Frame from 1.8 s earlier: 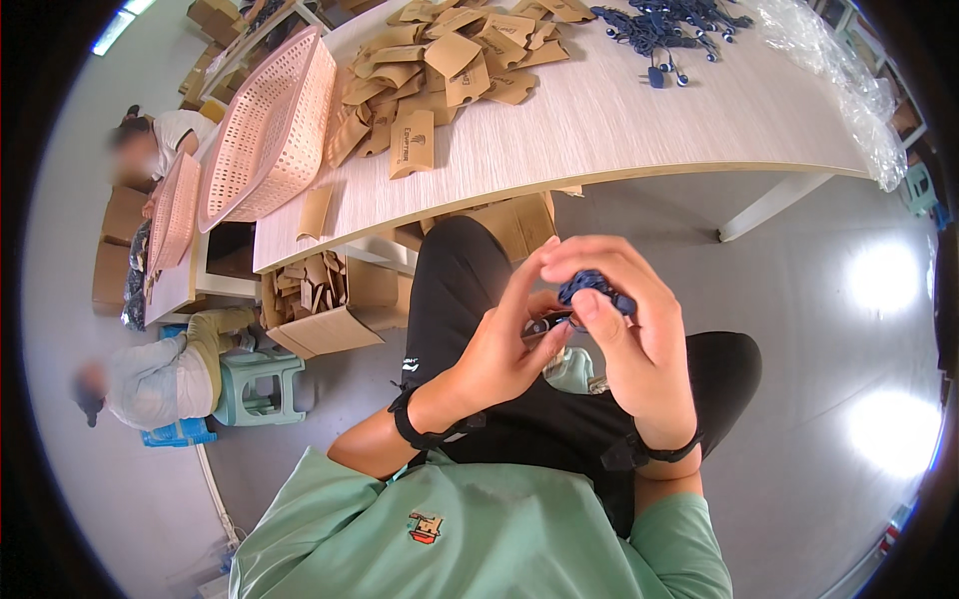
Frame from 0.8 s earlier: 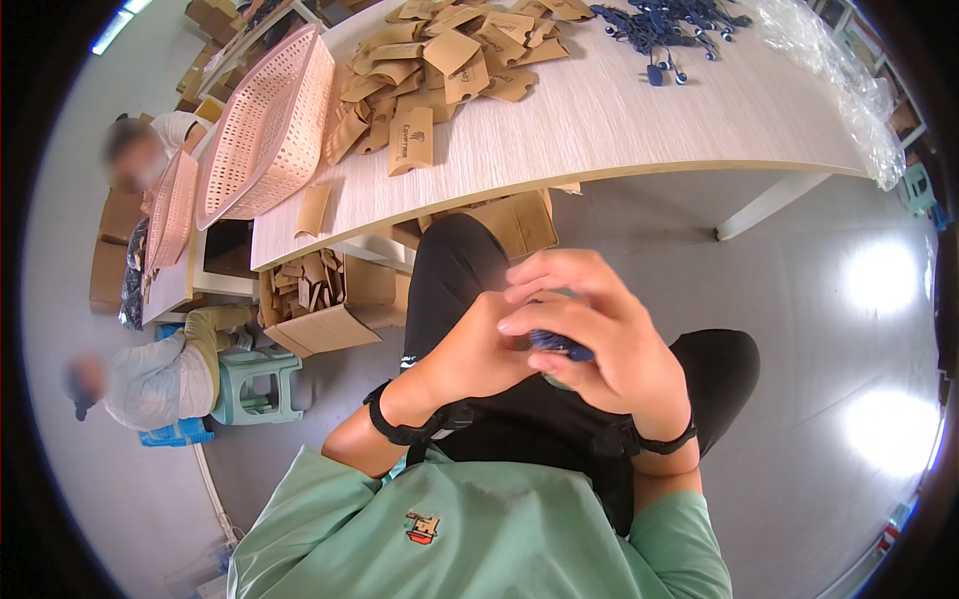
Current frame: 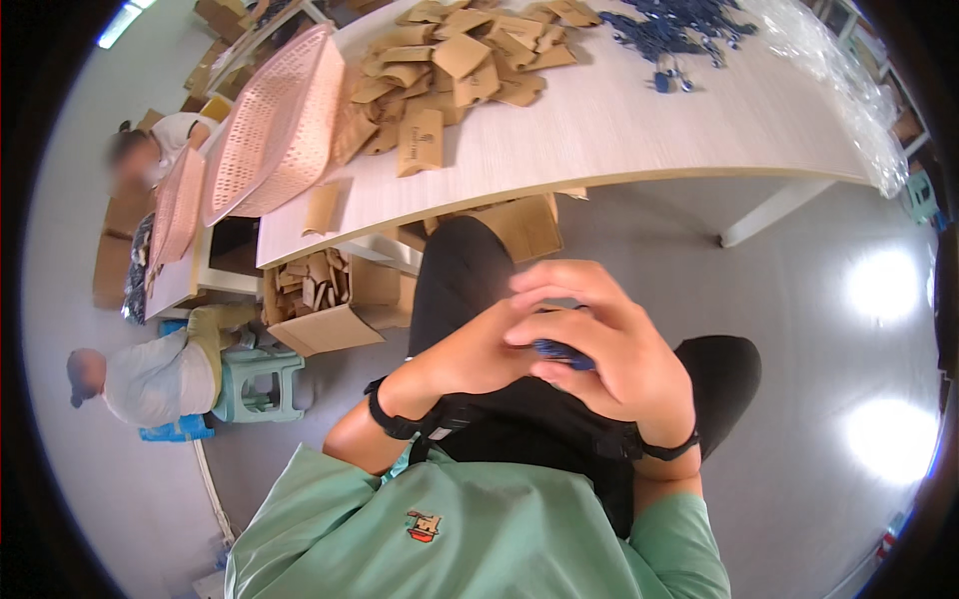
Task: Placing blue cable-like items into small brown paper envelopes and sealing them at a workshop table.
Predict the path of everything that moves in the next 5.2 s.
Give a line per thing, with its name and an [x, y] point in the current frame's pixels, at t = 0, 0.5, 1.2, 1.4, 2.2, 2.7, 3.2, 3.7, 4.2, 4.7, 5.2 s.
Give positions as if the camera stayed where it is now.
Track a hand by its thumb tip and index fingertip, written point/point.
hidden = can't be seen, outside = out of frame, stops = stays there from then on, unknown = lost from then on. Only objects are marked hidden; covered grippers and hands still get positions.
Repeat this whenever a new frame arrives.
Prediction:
coiled blue earphones: [562, 353] [599, 320] [594, 298] [592, 293] [583, 292] [540, 208] [498, 138] [514, 138] [527, 139] [530, 133] [533, 128]
brown paper pillow envelope: [556, 322] [568, 321] [561, 326] [548, 312] [542, 314] [534, 253] [526, 198] [518, 152] [535, 151] [526, 144] [536, 139]
left hand: [559, 343]/[581, 328] [590, 346]/[608, 320] [598, 349]/[608, 328] [588, 323]/[592, 290] [582, 336]/[591, 307] [523, 287]/[533, 245] [531, 162]/[537, 141] [547, 158]/[561, 143] [558, 159]/[568, 151] [556, 155]/[565, 146] [560, 155]/[564, 130]
right hand: [528, 375]/[519, 342] [593, 328]/[571, 297] [624, 287]/[570, 286] [629, 279]/[570, 284] [566, 297]/[545, 290] [515, 316]/[499, 269] [501, 157]/[498, 137] [524, 148]/[525, 133] [524, 149]/[534, 136] [524, 152]/[529, 138] [514, 142]/[523, 112]

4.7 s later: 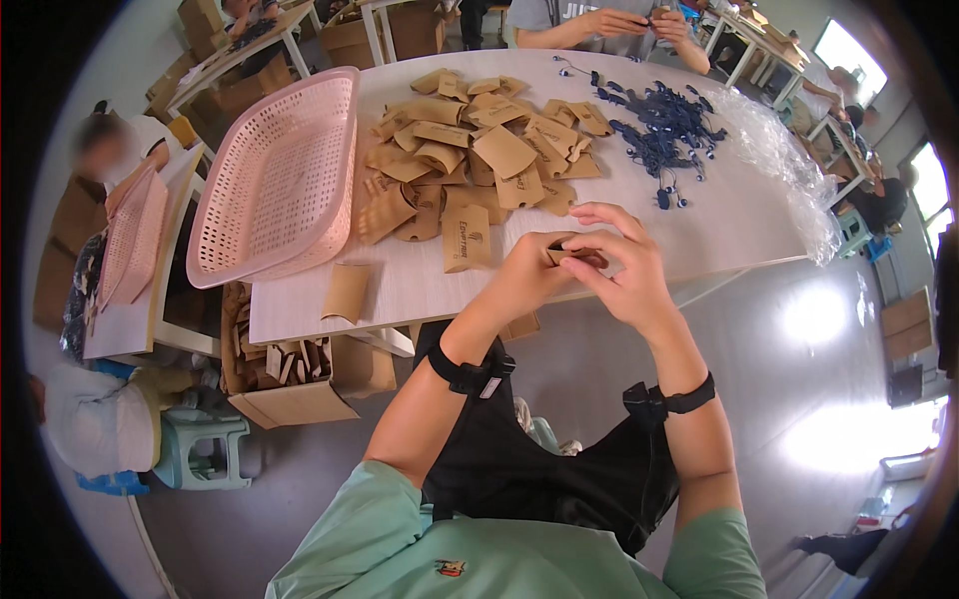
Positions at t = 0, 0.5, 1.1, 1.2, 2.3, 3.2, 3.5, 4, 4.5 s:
coiled blue earphones: [567, 243] [566, 237] [567, 217] [568, 216] hidden hidden hidden hidden hidden
brown paper pillow envelope: [566, 255] [568, 247] [567, 230] [566, 229] [556, 285] [552, 348] [534, 369] [543, 366] [564, 366]
left hand: [588, 265]/[594, 257] [588, 264]/[593, 242] [575, 238]/[571, 214] [574, 236]/[569, 213] [574, 301]/[573, 260] [554, 372]/[563, 332] [545, 382]/[549, 368] [552, 389]/[558, 366] [561, 376]/[535, 304]
right hand: [570, 265]/[576, 252] [571, 258]/[585, 234] [587, 225]/[579, 214] [587, 223]/[578, 214] [579, 289]/[581, 278] [564, 356]/[571, 354] [568, 372]/[573, 372] [584, 381]/[592, 374] [600, 362]/[596, 360]

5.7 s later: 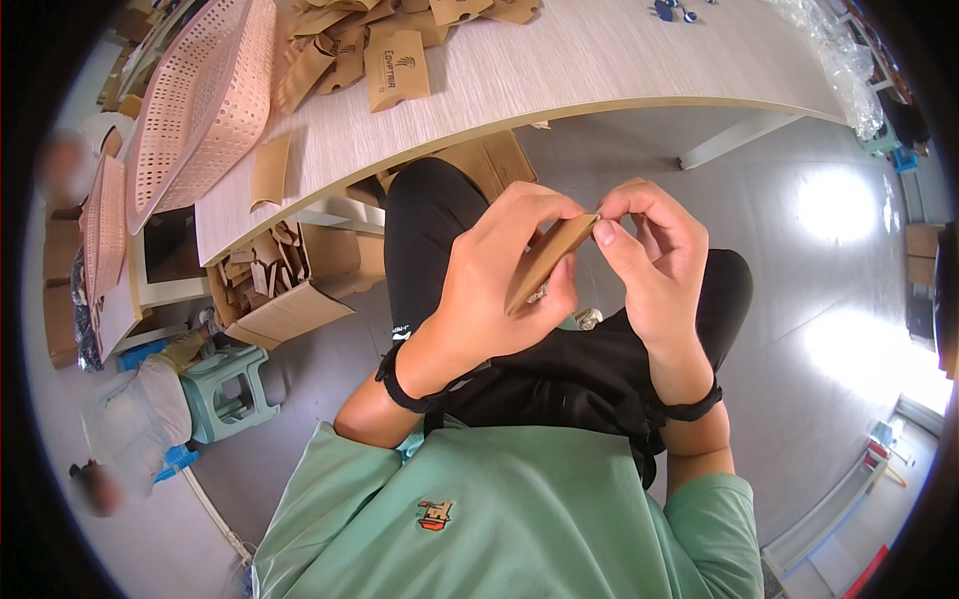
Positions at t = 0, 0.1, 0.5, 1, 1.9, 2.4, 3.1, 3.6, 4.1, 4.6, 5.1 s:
brown paper pillow envelope: [550, 261] [553, 265] [545, 272] [502, 240] [581, 228] [534, 264] [531, 288] [435, 234] [374, 189] [332, 159] [304, 139]
brown paper pillow envelope: [397, 70] [397, 70] [397, 70] [397, 70] [397, 70] [397, 70] [397, 70] [397, 70] [397, 70] [368, 83] [408, 176]
left hand: [562, 256]/[574, 209] [564, 260]/[579, 216] [556, 272]/[574, 229] [509, 221]/[540, 213] [545, 240]/[554, 184] [481, 249]/[561, 214] [545, 291]/[561, 243] [385, 201]/[464, 181] [341, 143]/[346, 103] [364, 140]/[346, 108] [412, 187]/[429, 159]
right hand: [593, 227]/[601, 220] [596, 231]/[604, 224] [591, 245]/[599, 240] [567, 257]/[573, 256] [591, 248]/[614, 198] [575, 258]/[586, 242] [584, 263]/[596, 256] [525, 230]/[526, 230] [433, 79]/[452, 51] [406, 103]/[416, 69] [631, 16]/outside

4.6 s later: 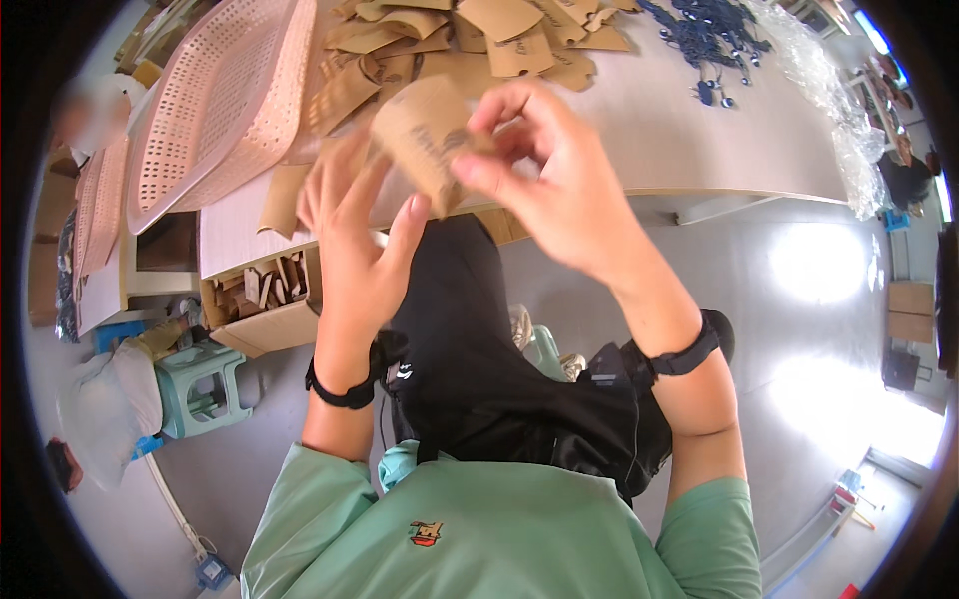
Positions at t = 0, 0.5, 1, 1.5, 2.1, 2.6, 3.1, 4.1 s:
brown paper pillow envelope: [372, 208] [337, 172] stops
brown paper pillow envelope: [427, 138] [452, 243] [474, 282] [486, 291] [474, 285] [474, 298] [473, 318] [473, 305]
coiled blue earphones: hidden [696, 50] [707, 83] [743, 82] [831, 90] [789, 94] [613, 354] [538, 305]
left hand: [405, 190]/[389, 150] [454, 255]/[472, 225] [481, 299]/[498, 264] [490, 313]/[508, 273] [483, 302]/[498, 263] [492, 315]/[505, 289] [515, 332]/[520, 286] [522, 321]/[523, 290]
right hand: [463, 168]/[478, 131] [674, 93]/[679, 76] [718, 121]/[720, 112] [752, 76]/[749, 71] [854, 96]/[844, 77] [821, 109]/[797, 91] [632, 295]/[620, 300] [664, 343]/[621, 314]

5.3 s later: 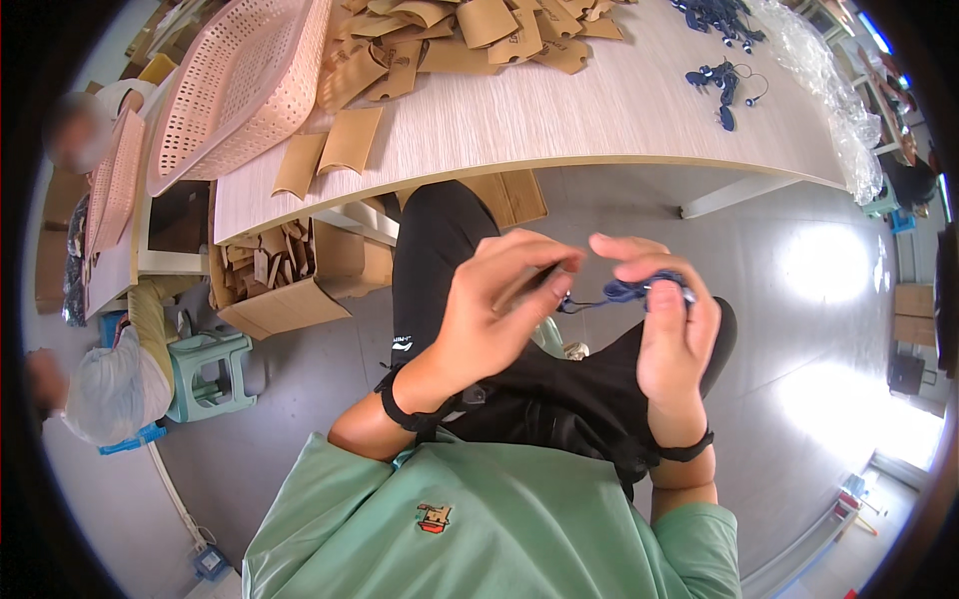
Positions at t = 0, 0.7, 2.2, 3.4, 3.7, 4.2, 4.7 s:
brown paper pillow envelope: [532, 285] [588, 358] [574, 354] [549, 348] [557, 352] [573, 371] [570, 363]
coiled blue earphones: [637, 289] [703, 325] [698, 310] [630, 353] [666, 359] [703, 356] [625, 372]
left hand: [556, 281]/[572, 255] [617, 379]/[637, 369] [585, 341]/[634, 310] [548, 348]/[601, 329] [577, 356]/[601, 344] [605, 385]/[623, 374] [597, 382]/[604, 363]
right hand: [650, 280]/[616, 270] [782, 302]/[698, 318] [774, 274]/[708, 298] [591, 363]/[592, 339] [619, 365]/[619, 342] [704, 377]/[658, 349] [591, 383]/[582, 365]

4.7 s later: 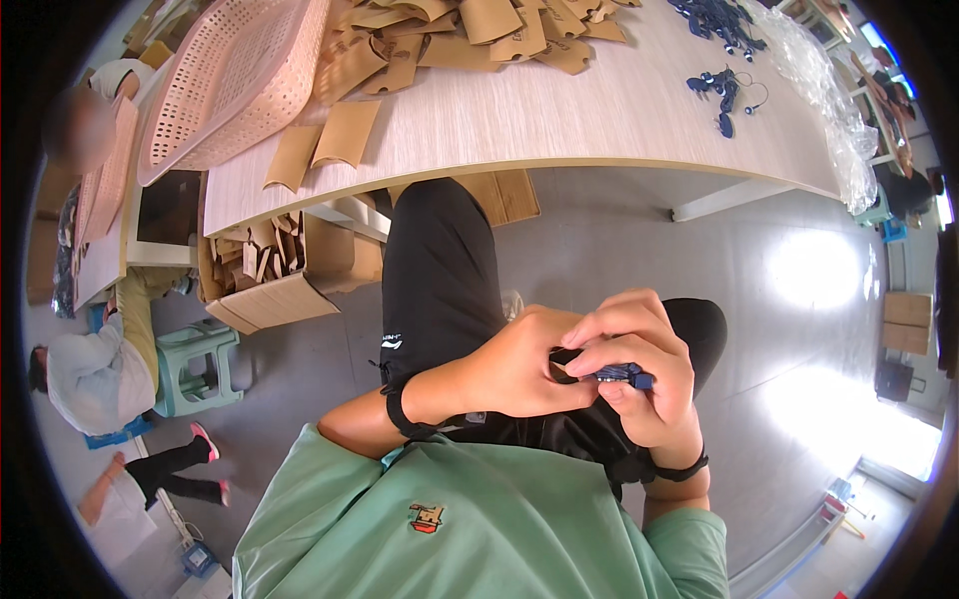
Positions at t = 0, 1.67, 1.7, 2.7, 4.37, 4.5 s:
brown paper pillow envelope: [565, 365] [575, 330] [571, 321] [556, 124] [567, 80] [569, 84]
coiled blue earphones: [622, 376] [583, 324] [583, 324] hidden hidden hidden
left hand: [591, 385]/[599, 366] [607, 348]/[620, 325] [606, 342]/[618, 321] [594, 142]/[607, 125] [556, 68]/[567, 53] [558, 73]/[571, 60]
right hand: [587, 386]/[579, 369] [592, 336]/[568, 301] [589, 342]/[566, 302] [575, 128]/[574, 109] [585, 75]/[563, 69] [586, 73]/[559, 65]

